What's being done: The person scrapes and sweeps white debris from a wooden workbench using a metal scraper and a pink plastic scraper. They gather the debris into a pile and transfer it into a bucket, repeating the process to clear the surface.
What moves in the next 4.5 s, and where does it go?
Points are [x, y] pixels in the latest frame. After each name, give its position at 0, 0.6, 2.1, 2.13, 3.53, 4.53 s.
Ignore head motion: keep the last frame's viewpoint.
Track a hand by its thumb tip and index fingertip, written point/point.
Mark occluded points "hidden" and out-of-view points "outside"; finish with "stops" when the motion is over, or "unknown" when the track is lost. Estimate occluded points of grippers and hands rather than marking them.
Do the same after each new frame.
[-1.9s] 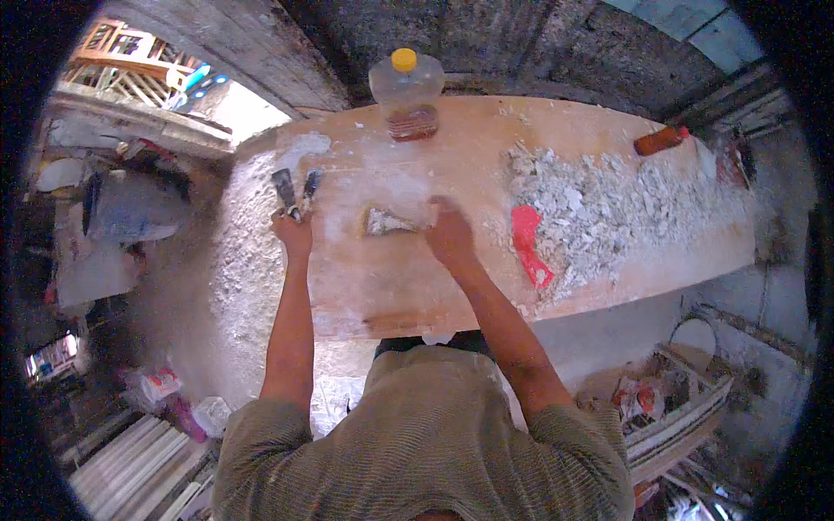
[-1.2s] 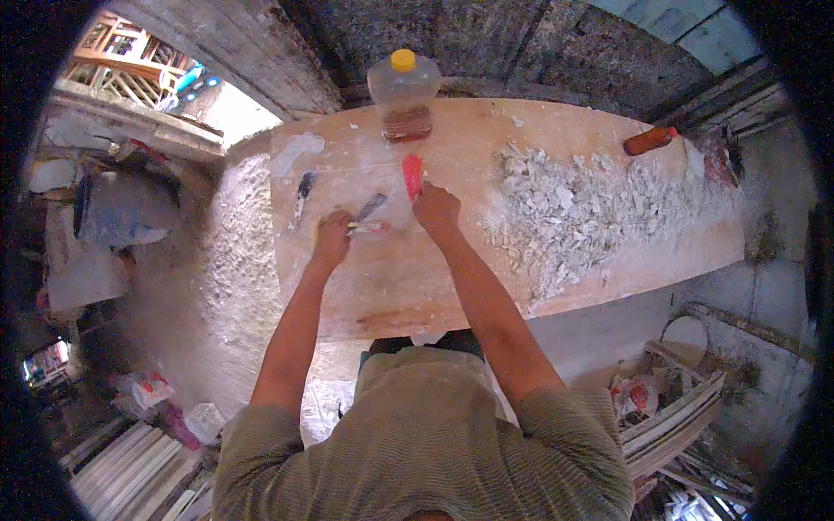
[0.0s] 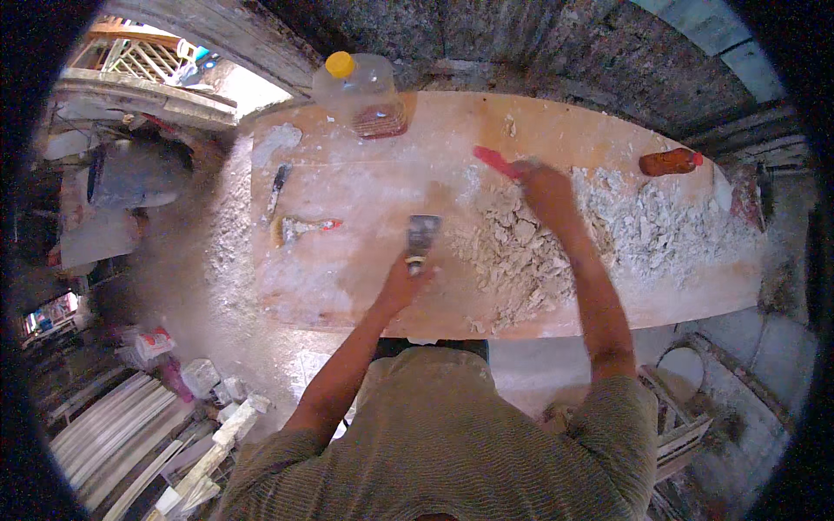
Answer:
metal scraper: [421, 240] [378, 245] [476, 235] [482, 235] [448, 212] [488, 204]
pink plastic scraper: [498, 163] [544, 190] [546, 240] [548, 242] [623, 232] [555, 219]
pile of white debris: [580, 241] [597, 242] [610, 225] [611, 226] [610, 238] [617, 227]
left hand: [433, 272]/[424, 253] [373, 269]/[371, 269] [462, 237]/[449, 249] [468, 237]/[455, 248] [443, 214]/[428, 222] [474, 209]/[462, 219]
right hand: [523, 181]/[514, 170] [544, 205]/[546, 205] [559, 259]/[564, 260] [562, 261]/[568, 261] [623, 250]/[629, 252] [547, 247]/[552, 242]

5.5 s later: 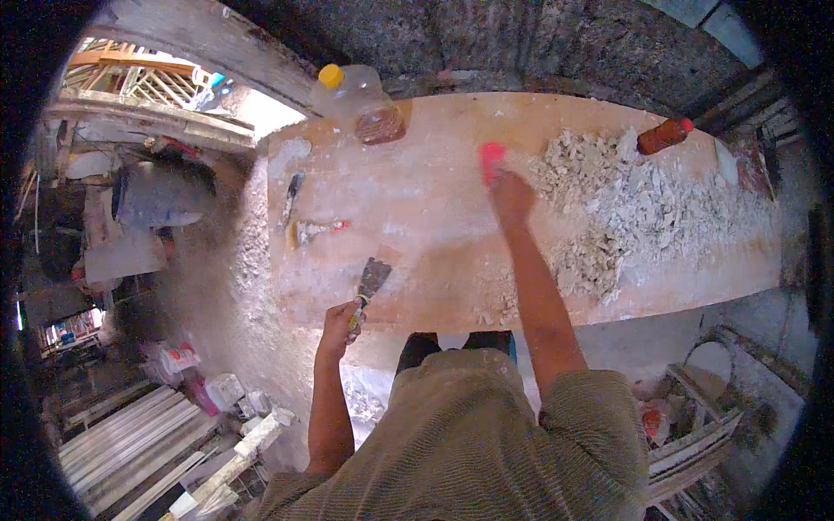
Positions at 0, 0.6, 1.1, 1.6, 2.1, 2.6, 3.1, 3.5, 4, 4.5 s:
metal scraper: [370, 283] [345, 329] [309, 308] [305, 293] [374, 315] [488, 280] [520, 269] [455, 295] [418, 278] [439, 291]
pink plastic scraper: [493, 165] [555, 135] [358, 278] [357, 302] [458, 308] [589, 234] [593, 249] [613, 216] [579, 227] [572, 253]
pile of white debris: [625, 208] [623, 212] [610, 211] [610, 211] [621, 218] [621, 190] [619, 198] [613, 196] [624, 196] [619, 199]
left hand: [358, 303]/[364, 309] [338, 349]/[348, 353] [306, 328]/[314, 329] [295, 309]/[300, 315] [356, 322]/[356, 329] [474, 286]/[463, 298] [505, 278]/[496, 291] [441, 317]/[442, 321] [404, 299]/[408, 304] [418, 308]/[420, 314]
right hand: [496, 181]/[503, 183] [543, 141]/[552, 148] [376, 296]/[375, 286] [386, 313]/[394, 306] [475, 326]/[480, 318] [595, 260]/[605, 262] [610, 273]/[610, 260] [624, 244]/[624, 238] [580, 247]/[587, 247] [582, 276]/[583, 272]

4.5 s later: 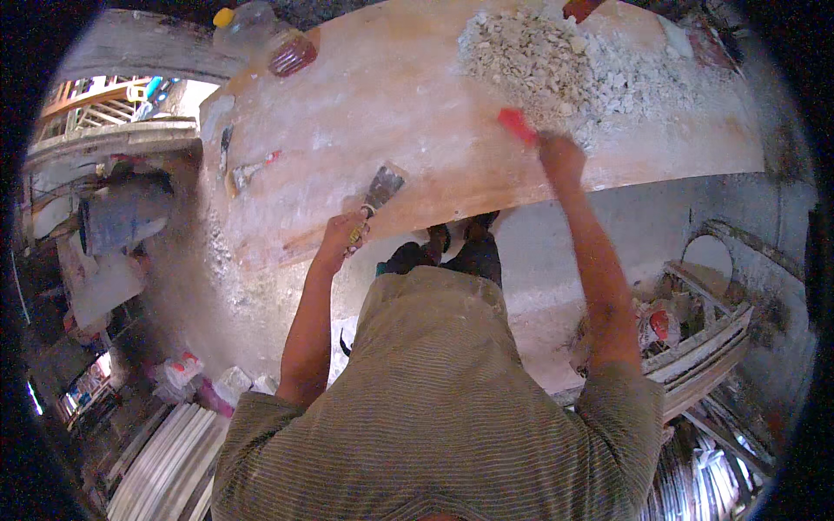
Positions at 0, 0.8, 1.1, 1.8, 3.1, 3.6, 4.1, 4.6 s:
metal scraper: [380, 191] [527, 126] [508, 131] [530, 111] [585, 124] [638, 112] [575, 133] [530, 153]
pink plastic scraper: [519, 126] [568, 98] [598, 76] [603, 110] [618, 145] [660, 140] [656, 144] [577, 157]
pile of white debris: [560, 72] [575, 68] [573, 74] [582, 72] [603, 72] [601, 75] [590, 71] [590, 71]
left hand: [362, 214]/[367, 222] [523, 134]/[514, 150] [499, 147]/[493, 159] [519, 126]/[515, 139] [578, 134]/[572, 149] [634, 121]/[628, 133] [574, 150]/[573, 162] [527, 179]/[528, 187]
right hand: [536, 147]/[537, 145] [591, 112]/[591, 106] [614, 96]/[614, 91] [618, 127]/[619, 126] [637, 146]/[634, 142] [675, 151]/[676, 149] [672, 154]/[669, 150] [599, 163]/[597, 157]

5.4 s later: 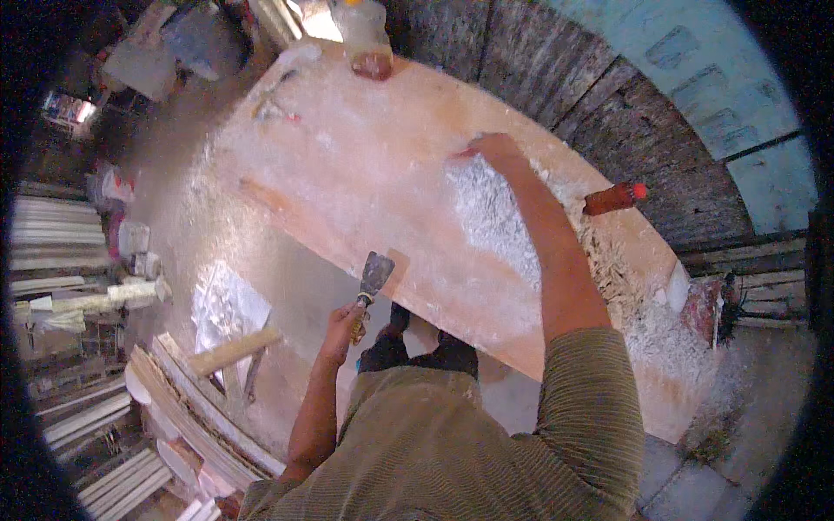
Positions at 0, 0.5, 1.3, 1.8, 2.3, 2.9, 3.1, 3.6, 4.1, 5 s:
metal scraper: [374, 277] [410, 257] [382, 224] [387, 233] [364, 190] [329, 168] [340, 164] [350, 157] [458, 178] [498, 222]
pink plastic scraper: [467, 152] [506, 215] [650, 225] [674, 247] [497, 54] [426, 35] [418, 38] [416, 134] [513, 226] [564, 259]
small brown bottle with red cap: [614, 198] [614, 198] [613, 230] [634, 229] [437, 65] [394, 56] stops
pile of white debris: [547, 241] [548, 246] [549, 214] [549, 214] [549, 214] [549, 214] [549, 214] [549, 214] [578, 226] [584, 236]
left hand: [360, 305]/[365, 315] [397, 285]/[402, 291] [369, 250]/[375, 253] [375, 257]/[384, 264] [347, 211]/[355, 220] [312, 189]/[322, 194] [321, 185]/[329, 193] [331, 172]/[337, 181] [449, 174]/[434, 178] [489, 223]/[466, 223]
right hand: [479, 147]/[471, 144] [519, 213]/[515, 212] [624, 222]/[632, 230] [645, 220]/[652, 232] [439, 76]/[470, 52] [390, 64]/[420, 44] [386, 69]/[420, 49] [418, 145]/[431, 149] [499, 250]/[502, 250] [549, 271]/[555, 282]

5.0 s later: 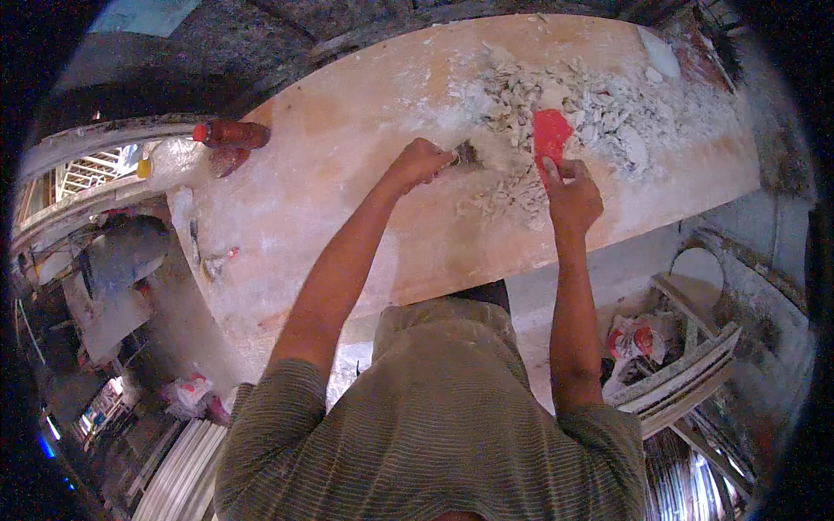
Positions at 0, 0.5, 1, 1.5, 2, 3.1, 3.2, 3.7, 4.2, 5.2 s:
metal scraper: [463, 155] [390, 183] [459, 161] [506, 149] [488, 150] [525, 148] [541, 154] [571, 145] [384, 168] [348, 162]
pink plastic scraper: [550, 141] [476, 136] [587, 127] [551, 187] [550, 148] [614, 188] [615, 191] [518, 205] [450, 165] [535, 127]
pile of white debris: [554, 130] [576, 124] [573, 128] [581, 135] [600, 123] [592, 121] [595, 122] [596, 123] [584, 113] [600, 120]
left hand: [456, 164]/[438, 181] [374, 191]/[370, 205] [441, 168]/[428, 179] [503, 152]/[483, 165] [470, 164]/[459, 178] [526, 156]/[514, 167] [535, 161]/[523, 173] [570, 143]/[555, 153] [368, 189]/[372, 201] [340, 169]/[335, 185]
right hand: [546, 166]/[560, 169] [491, 162]/[494, 156] [592, 148]/[603, 150] [553, 213]/[560, 211] [568, 175]/[569, 170] [612, 204]/[620, 207] [613, 207]/[621, 213] [538, 226]/[543, 221] [478, 182]/[479, 177] [542, 147]/[555, 149]

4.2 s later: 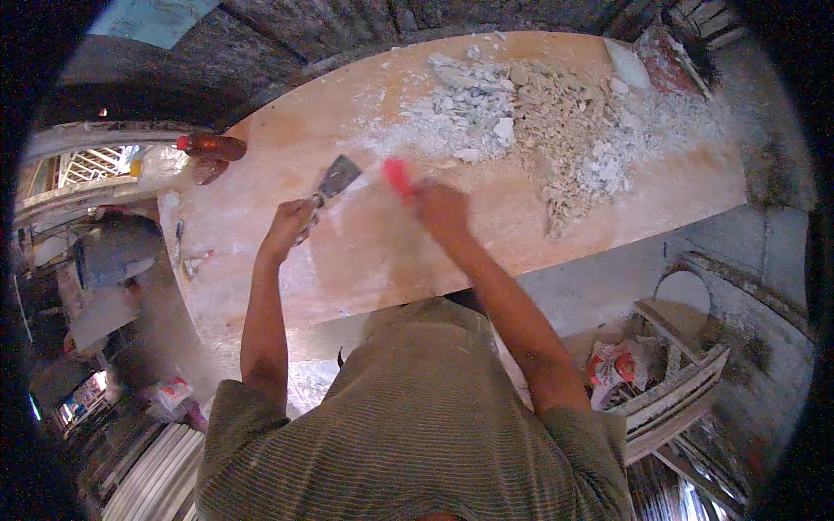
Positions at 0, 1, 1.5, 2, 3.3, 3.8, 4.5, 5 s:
metal scraper: [334, 181] [308, 176] [346, 160] [361, 188] [345, 247] [357, 228] [300, 186] [413, 120]
pink plastic scraper: [399, 180] [486, 141] [490, 142] [457, 158] [498, 26] [436, 13] [440, 110] [462, 109]
pile of white debris: [534, 124] [546, 128] [539, 123] [538, 122] [515, 74] [515, 74] [488, 87] [554, 103]
left hand: [317, 199]/[323, 211] [299, 182]/[296, 196] [341, 163]/[333, 179] [346, 195]/[343, 209] [344, 275]/[357, 278] [358, 261]/[370, 263] [291, 210]/[297, 218] [398, 127]/[384, 140]
right hand: [426, 196]/[428, 191] [493, 160]/[507, 162] [497, 160]/[511, 164] [462, 178]/[476, 181] [521, 34]/[524, 32] [431, 21]/[437, 12] [429, 115]/[437, 113] [467, 134]/[475, 134]

